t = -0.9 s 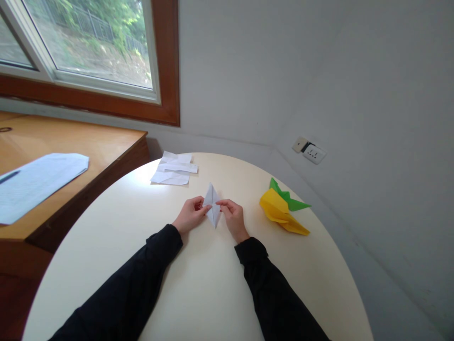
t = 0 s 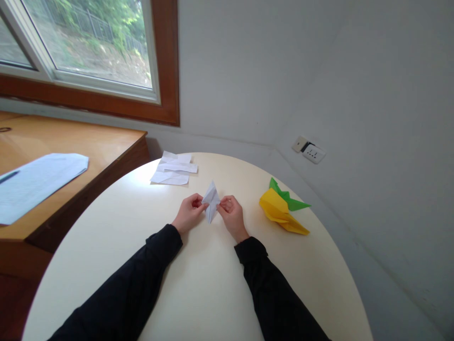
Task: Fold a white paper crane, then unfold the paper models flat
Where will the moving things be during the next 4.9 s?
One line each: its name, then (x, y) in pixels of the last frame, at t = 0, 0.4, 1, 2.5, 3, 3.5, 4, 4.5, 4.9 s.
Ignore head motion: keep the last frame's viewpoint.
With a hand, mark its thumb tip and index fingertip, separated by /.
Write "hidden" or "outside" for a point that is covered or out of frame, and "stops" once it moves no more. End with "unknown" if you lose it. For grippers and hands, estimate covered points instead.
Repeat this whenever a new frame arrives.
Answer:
right hand: (216, 205)/(223, 203) (216, 205)/(220, 198) (216, 205)/(219, 199) (217, 205)/(214, 195) (217, 206)/(210, 194) (215, 205)/(211, 203) (216, 208)/(213, 208) stops

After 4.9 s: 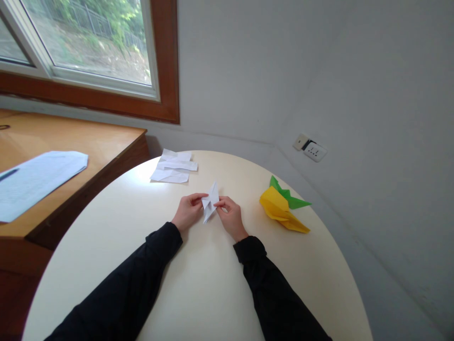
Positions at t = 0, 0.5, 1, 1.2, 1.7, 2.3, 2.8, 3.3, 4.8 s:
right hand: (217, 207)/(213, 208) (218, 207)/(214, 207) (216, 206)/(214, 202) (215, 205)/(214, 200) (214, 204)/(215, 197) (216, 204)/(215, 200) (217, 203)/(215, 201) (218, 202)/(215, 201) (216, 200)/(218, 207)

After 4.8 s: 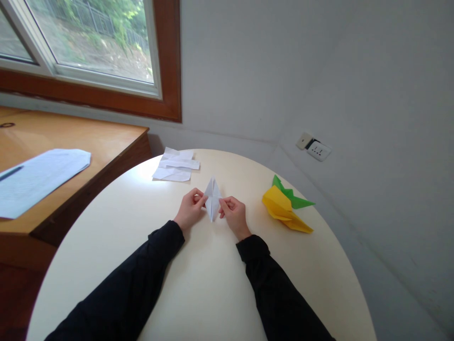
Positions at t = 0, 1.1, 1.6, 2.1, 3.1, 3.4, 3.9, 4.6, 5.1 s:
left hand: (211, 195)/(203, 200) (213, 200)/(207, 190) (215, 201)/(208, 193) (216, 203)/(212, 196) (213, 201)/(205, 201) (212, 202)/(206, 202) (213, 201)/(210, 203) (215, 199)/(206, 196) (218, 203)/(219, 201)
right hand: (218, 199)/(220, 205) (219, 201)/(218, 208) (216, 202)/(217, 204) (214, 202)/(216, 207) (217, 199)/(218, 204) (216, 201)/(218, 206) (216, 200)/(218, 205) (218, 198)/(225, 198) (217, 200)/(219, 195)

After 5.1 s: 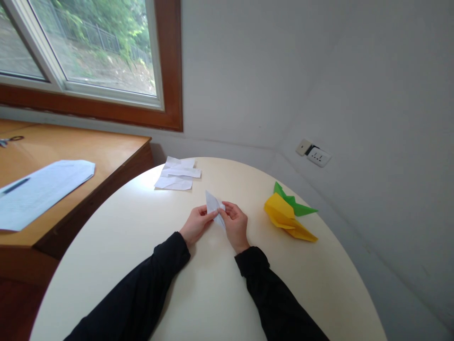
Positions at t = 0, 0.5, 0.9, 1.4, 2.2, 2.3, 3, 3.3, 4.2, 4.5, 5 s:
white folded paper crane: (215, 207) (214, 206) (215, 208) (216, 208) (217, 207) (217, 208) (216, 208) (216, 208) (214, 210) (209, 207) (206, 206)
left hand: (220, 212)/(221, 210) (219, 211)/(221, 209) (219, 211)/(216, 210) (218, 209)/(206, 211) (219, 209)/(212, 208) (220, 210)/(213, 208) (219, 209)/(216, 209) (218, 208)/(215, 210) (218, 209)/(215, 215) (213, 205)/(211, 211) (210, 202)/(206, 210)
right hand: (219, 209)/(221, 203) (219, 208)/(217, 205) (219, 209)/(217, 210) (220, 208)/(218, 210) (221, 208)/(218, 208) (220, 208)/(218, 210) (218, 208)/(219, 208) (219, 208)/(218, 213) (217, 209)/(217, 215) (220, 207)/(219, 210) (212, 212)/(203, 221)

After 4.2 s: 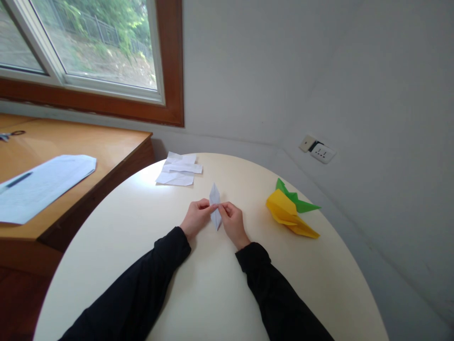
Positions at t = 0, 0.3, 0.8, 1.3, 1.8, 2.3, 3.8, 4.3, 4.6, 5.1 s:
white folded paper crane: (216, 206) (211, 203) (207, 202) (206, 201) (205, 201) (205, 201) (206, 200) (206, 201) (212, 205) (214, 205)
left hand: (220, 205)/(216, 210) (214, 200)/(212, 206) (211, 198)/(207, 206) (209, 197)/(208, 203) (208, 196)/(208, 201) (207, 196)/(207, 201) (207, 196)/(207, 200) (207, 196)/(207, 201) (216, 203)/(213, 208) (218, 204)/(214, 210)
right hand: (219, 205)/(218, 211) (221, 203)/(221, 205) (213, 208)/(204, 217) (215, 206)/(208, 220) (215, 207)/(210, 222) (215, 207)/(211, 223) (215, 208)/(214, 226) (216, 210)/(221, 224) (218, 205)/(220, 210) (218, 206)/(221, 206)

